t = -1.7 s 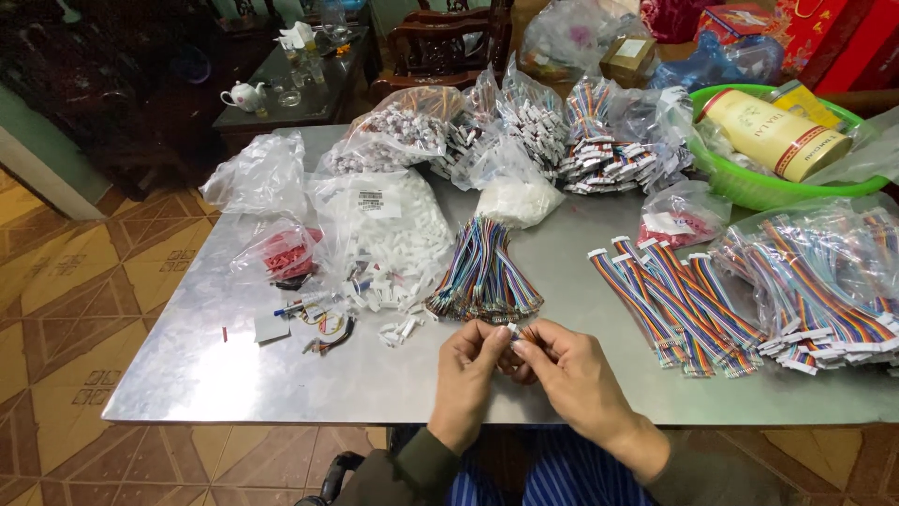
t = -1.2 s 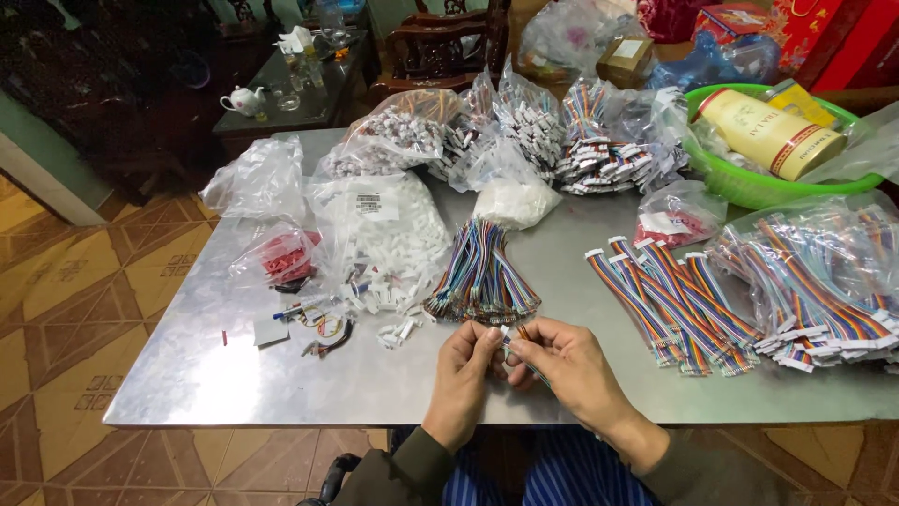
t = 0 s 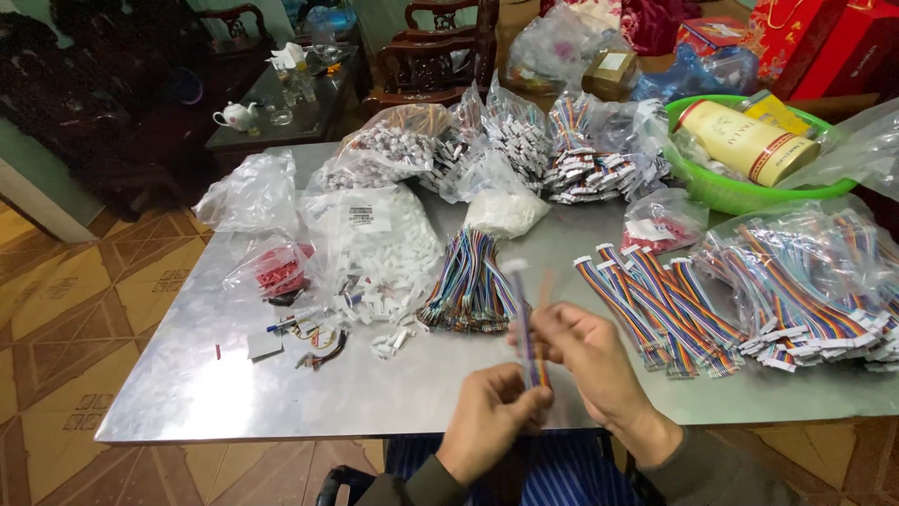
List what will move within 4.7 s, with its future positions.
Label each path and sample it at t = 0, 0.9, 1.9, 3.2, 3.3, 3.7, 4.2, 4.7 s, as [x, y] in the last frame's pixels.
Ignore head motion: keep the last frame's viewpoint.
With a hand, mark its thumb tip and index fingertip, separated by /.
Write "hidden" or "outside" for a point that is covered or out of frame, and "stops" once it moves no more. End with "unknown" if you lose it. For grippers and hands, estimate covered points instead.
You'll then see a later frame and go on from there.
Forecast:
rainbow ribbon cable: [531, 344] [554, 391] [526, 394] [522, 407] [523, 407] [524, 413] [526, 405] [568, 355]
left hand: [550, 395]/[547, 399] [519, 356]/[496, 346] [497, 353]/[499, 348] [493, 344]/[500, 336] [495, 344]/[500, 336] [505, 352]/[502, 338] [501, 352]/[501, 340] [509, 354]/[503, 338]
right hand: [536, 314]/[523, 330] [528, 336]/[531, 342] [515, 342]/[515, 351] [511, 348]/[513, 357] [513, 346]/[513, 356] [519, 348]/[524, 361] [510, 350]/[510, 360] [545, 338]/[534, 334]

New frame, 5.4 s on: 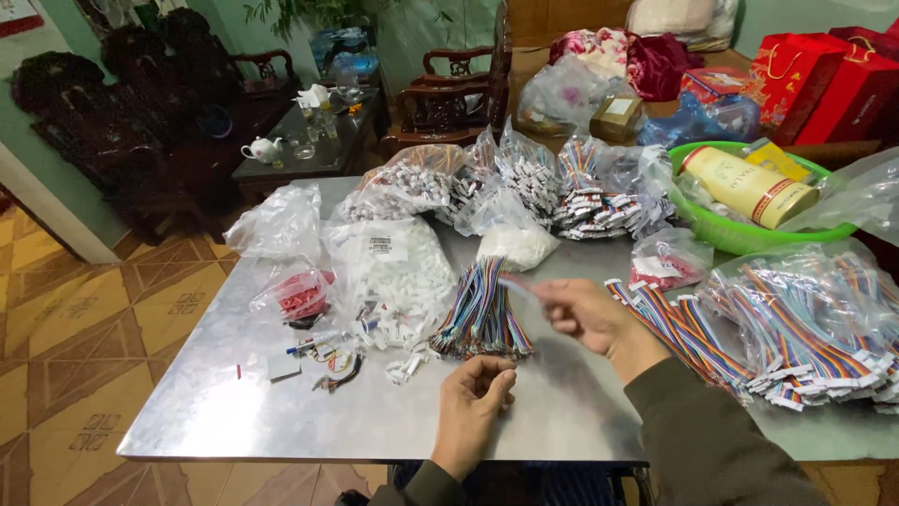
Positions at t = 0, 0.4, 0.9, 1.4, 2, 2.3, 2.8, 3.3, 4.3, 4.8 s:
rainbow ribbon cable: [541, 295] [532, 292] [525, 340] [518, 352] [549, 360] [564, 378] [569, 421] [559, 444] [563, 419] [568, 414]
left hand: [511, 372]/[513, 373] [509, 365]/[511, 361] [523, 391]/[517, 394] [521, 384]/[520, 397] [536, 404]/[529, 415] [556, 424]/[548, 432] [539, 389]/[536, 373] [522, 380]/[519, 390] [426, 369]/[418, 364] [434, 364]/[432, 369]
right hand: [533, 294]/[539, 297] [539, 310]/[543, 313] [521, 381]/[525, 386] [531, 381]/[539, 387] [523, 385]/[529, 394] [556, 355]/[569, 352] [541, 376]/[561, 386] [517, 401]/[526, 409] [520, 386]/[524, 392] [525, 379]/[530, 385]

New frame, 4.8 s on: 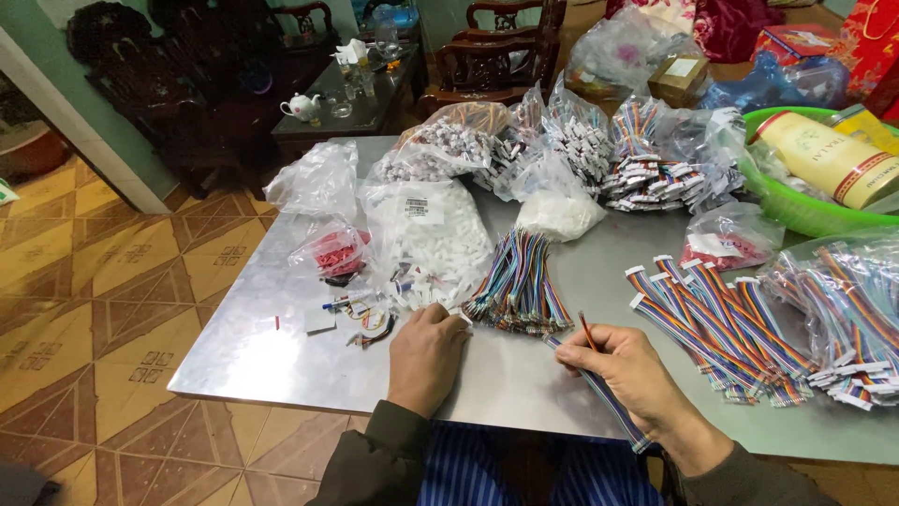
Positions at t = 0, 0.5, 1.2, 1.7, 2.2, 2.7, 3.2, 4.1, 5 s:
rainbow ribbon cable: [601, 391] [602, 391] [608, 375] [605, 373] [605, 369] [610, 376] [603, 374] [589, 368] [578, 377]
small white connector housing: [465, 319] [469, 321] [544, 326] [548, 331] [551, 335] [553, 338] [549, 337] [545, 334] [546, 347]
left hand: [464, 329]/[462, 334] [476, 338]/[476, 341] [540, 325]/[543, 315] [543, 329]/[549, 321] [544, 332]/[552, 324] [548, 347]/[556, 329] [547, 343]/[551, 329] [544, 331]/[545, 347] [543, 345]/[539, 361]
right hand: [558, 351]/[563, 358] [559, 352]/[564, 362] [565, 342]/[568, 354] [564, 347]/[568, 359] [566, 347]/[575, 364] [564, 350]/[572, 361] [560, 346]/[559, 359] [553, 346]/[558, 364] [555, 362]/[560, 383]

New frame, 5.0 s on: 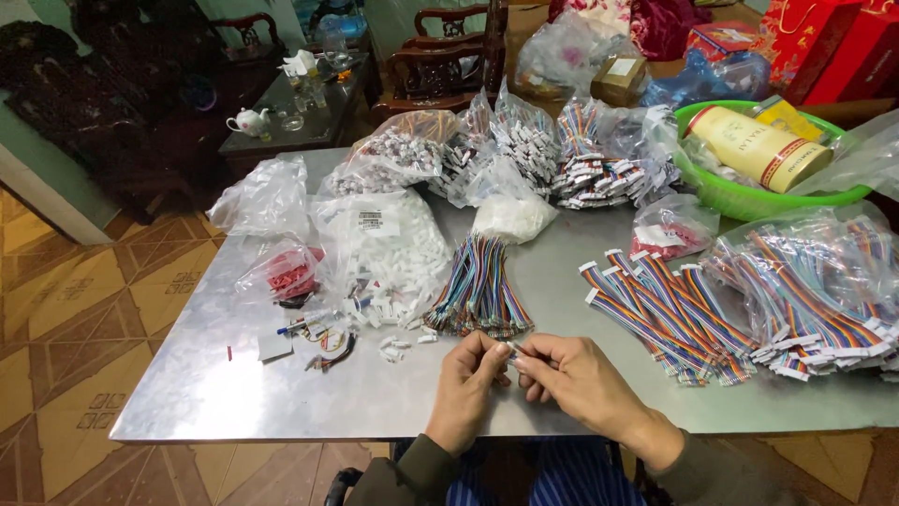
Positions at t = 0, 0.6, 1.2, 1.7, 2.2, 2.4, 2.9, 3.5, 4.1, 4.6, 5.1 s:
rainbow ribbon cable: [539, 374] [540, 346] [530, 341] [563, 382] [545, 399] [544, 395] [557, 387] [561, 399] [573, 400] [567, 400] [565, 400]
small white connector housing: [507, 347] [522, 268] [510, 265] [516, 317] [509, 328] [507, 333] [501, 344] [504, 338] [511, 338] stops
left hand: [504, 345]/[502, 362] [558, 385]/[553, 403] [554, 389]/[543, 397] [532, 352]/[501, 346] [506, 338]/[505, 348] [506, 336]/[504, 348] [501, 347]/[503, 343] [500, 338]/[506, 330] [511, 347]/[512, 333] [508, 345]/[507, 332] [512, 348]/[510, 340]
right hand: [515, 361]/[522, 382] [543, 322]/[531, 324] [535, 332]/[536, 334] [542, 326]/[544, 331] [515, 349]/[521, 361] [516, 349]/[516, 356] [531, 332]/[528, 340] [523, 341]/[523, 350] [531, 341]/[532, 354] [520, 344]/[519, 353] [523, 344]/[527, 355]

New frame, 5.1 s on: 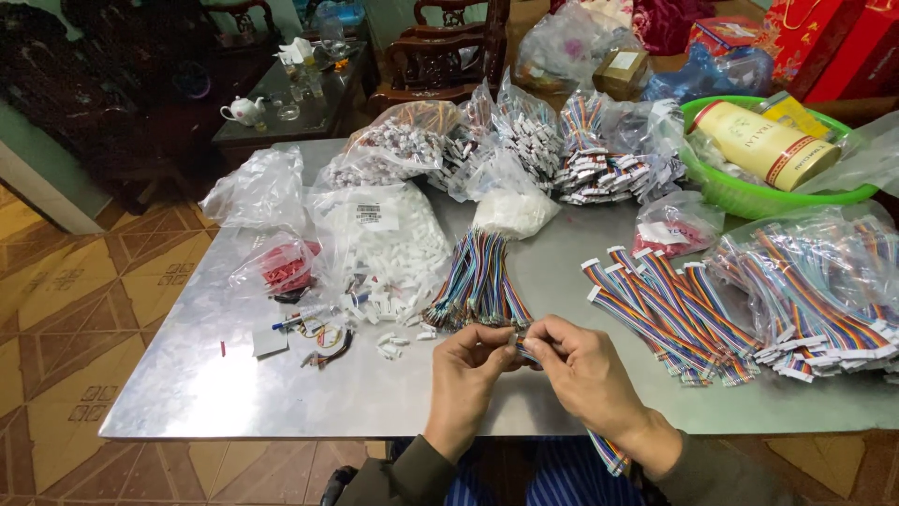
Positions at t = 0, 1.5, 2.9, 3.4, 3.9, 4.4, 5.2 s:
rainbow ribbon cable: [570, 402] [631, 323] stops
rainbow ribbon cable: hidden [514, 291] [512, 323] [531, 333] [546, 352] [563, 370] [548, 428]
small white connector housing: [514, 339] hidden [568, 290] stops
left hand: [514, 347]/[512, 339] [501, 334]/[506, 329] [513, 350]/[507, 367] [525, 377]/[516, 390] [538, 403]/[533, 413] [562, 431]/[550, 443] [516, 366]/[506, 373]
right hand: [526, 343]/[530, 355] [522, 302]/[533, 305] [524, 342]/[521, 347] [509, 354]/[520, 361] [528, 336]/[530, 336] [549, 323]/[548, 324] [508, 384]/[508, 393]

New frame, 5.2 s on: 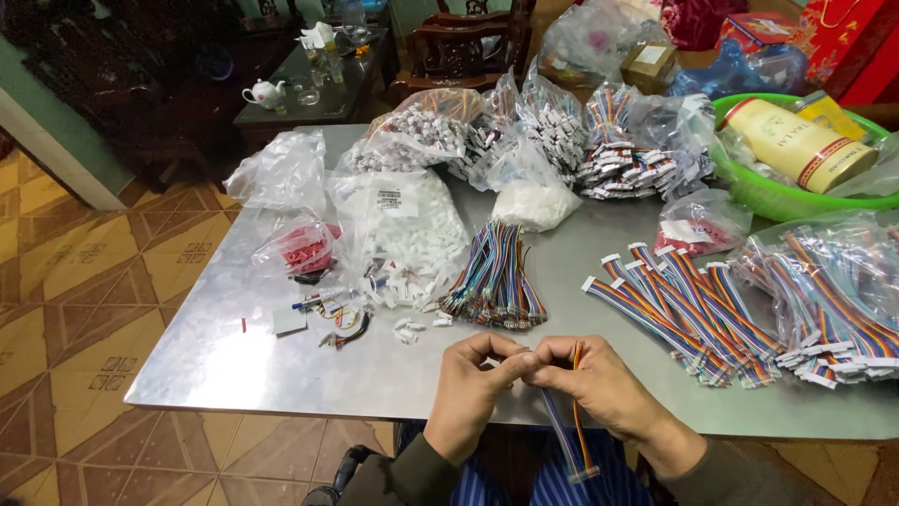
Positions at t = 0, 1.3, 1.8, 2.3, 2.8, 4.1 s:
rainbow ribbon cable: [565, 419] [587, 360] [585, 359] [581, 359] [576, 358] [570, 357]
left hand: [535, 355]/[525, 362] [487, 322]/[486, 316] [515, 315]/[524, 300] [516, 314]/[527, 304] [519, 320]/[529, 309] [518, 330]/[526, 318]
right hand: [526, 374]/[526, 382] [544, 328]/[547, 341] [544, 327]/[544, 341] [540, 332]/[543, 345] [540, 332]/[551, 352] [533, 340]/[535, 350]

